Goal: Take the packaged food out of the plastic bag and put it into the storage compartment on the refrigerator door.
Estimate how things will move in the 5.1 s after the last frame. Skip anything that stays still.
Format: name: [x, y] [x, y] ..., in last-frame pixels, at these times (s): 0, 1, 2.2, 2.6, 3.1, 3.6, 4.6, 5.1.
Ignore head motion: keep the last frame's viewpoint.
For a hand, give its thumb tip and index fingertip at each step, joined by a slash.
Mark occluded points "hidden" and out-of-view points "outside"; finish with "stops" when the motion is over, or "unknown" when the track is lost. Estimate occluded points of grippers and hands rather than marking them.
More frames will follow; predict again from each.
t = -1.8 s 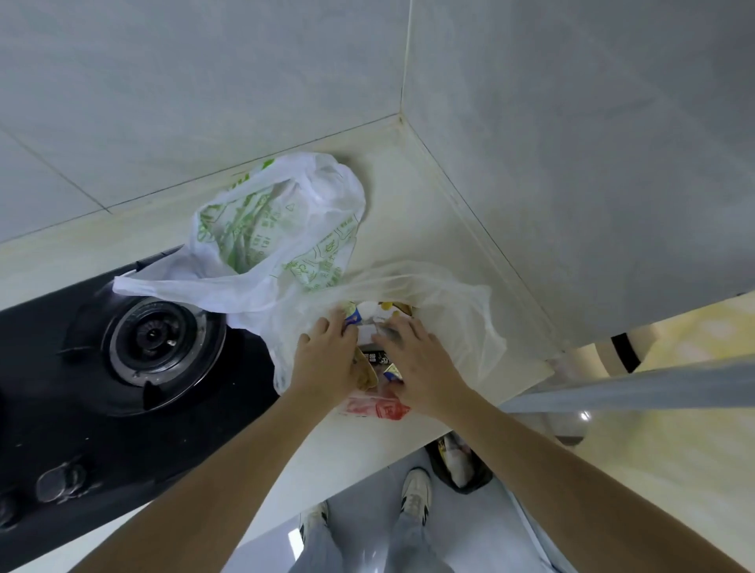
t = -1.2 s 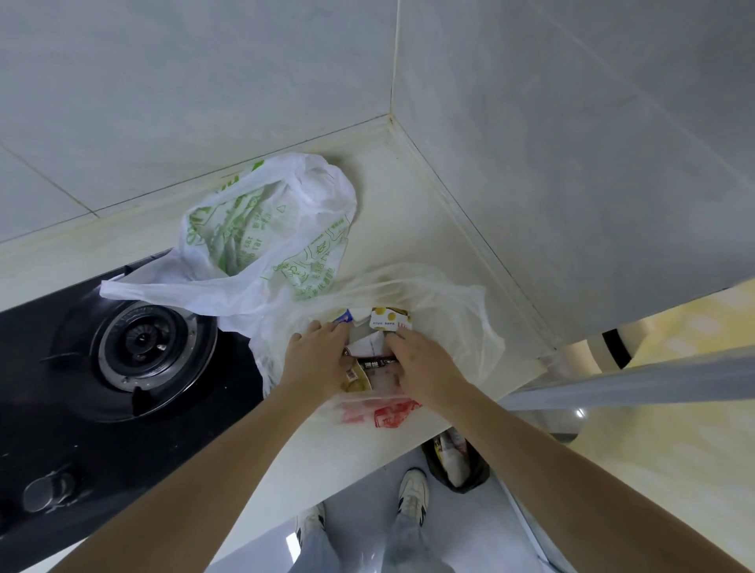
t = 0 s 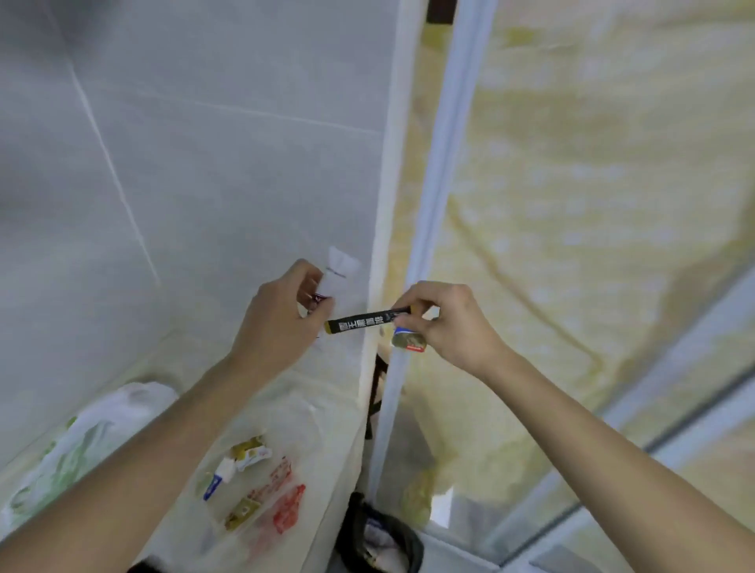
gold foil snack packet: [244, 509] [244, 509] [244, 509] [244, 509] [244, 509] [244, 509] [236, 485] [259, 365]
white and yellow snack packet: [250, 454] [250, 454] [250, 454] [250, 454] [250, 454] [250, 454] [248, 465] [318, 347]

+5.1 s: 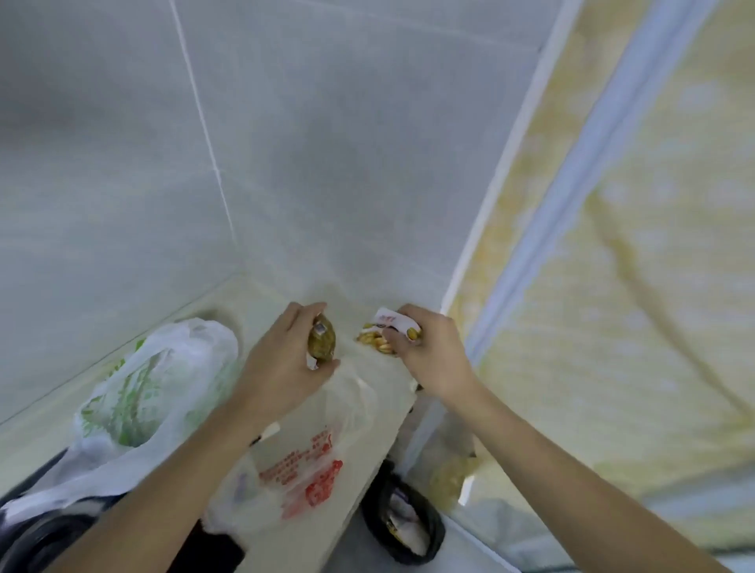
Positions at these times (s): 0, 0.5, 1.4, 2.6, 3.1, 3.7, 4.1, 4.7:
gold foil snack packet: [321, 339] outside hidden hidden hidden hidden hidden hidden
small blue and white snack packet: [258, 437] [258, 437] [258, 437] [258, 437] [258, 437] [258, 437] [258, 437] [236, 454]
left hand: [341, 360]/[327, 304] outside unknown
right hand: [388, 329]/[393, 335] outside unknown

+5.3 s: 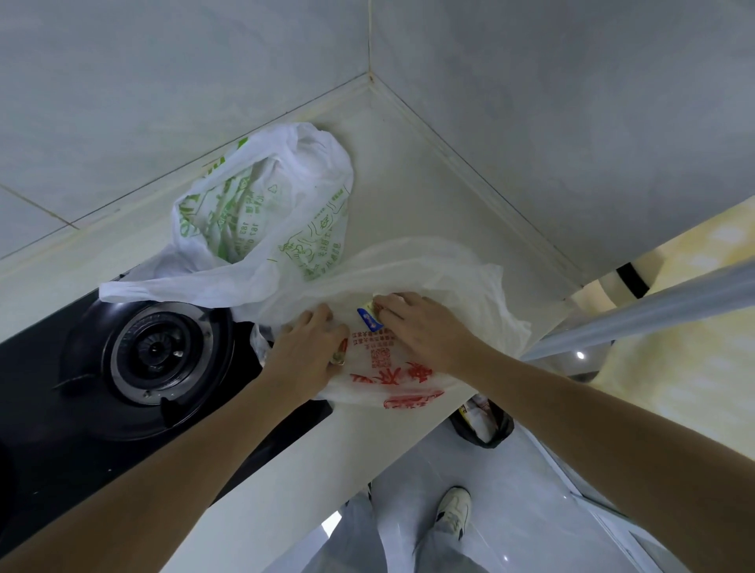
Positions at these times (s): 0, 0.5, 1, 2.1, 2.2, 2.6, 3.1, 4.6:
small blue and white snack packet: [370, 317] [386, 350] [390, 360] [429, 323] [454, 306] outside hidden hidden
small blue and white snack packet: [340, 352] [342, 358] [361, 356] [381, 328] [393, 305] outside hidden hidden
left hand: [342, 368]/[344, 336] [350, 366]/[344, 335] [376, 368]/[367, 340] [392, 347]/[396, 327] [404, 331]/[411, 307] unknown
right hand: [403, 332]/[383, 314] [414, 351]/[396, 337] [412, 346]/[400, 327] [444, 331]/[436, 326] [466, 312]/[457, 307] unknown

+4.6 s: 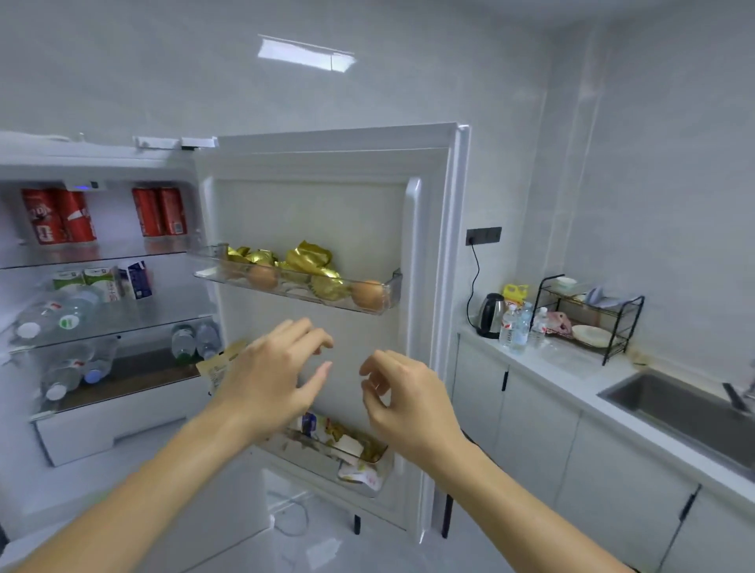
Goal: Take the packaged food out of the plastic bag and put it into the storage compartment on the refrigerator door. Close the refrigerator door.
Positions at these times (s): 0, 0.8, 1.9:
white refrigerator door: [330, 319] [309, 316] [103, 367]
left hand: [330, 364]/[333, 349] [462, 247]/[433, 234] outside
right hand: [365, 383]/[362, 377] [435, 282]/[456, 240] outside

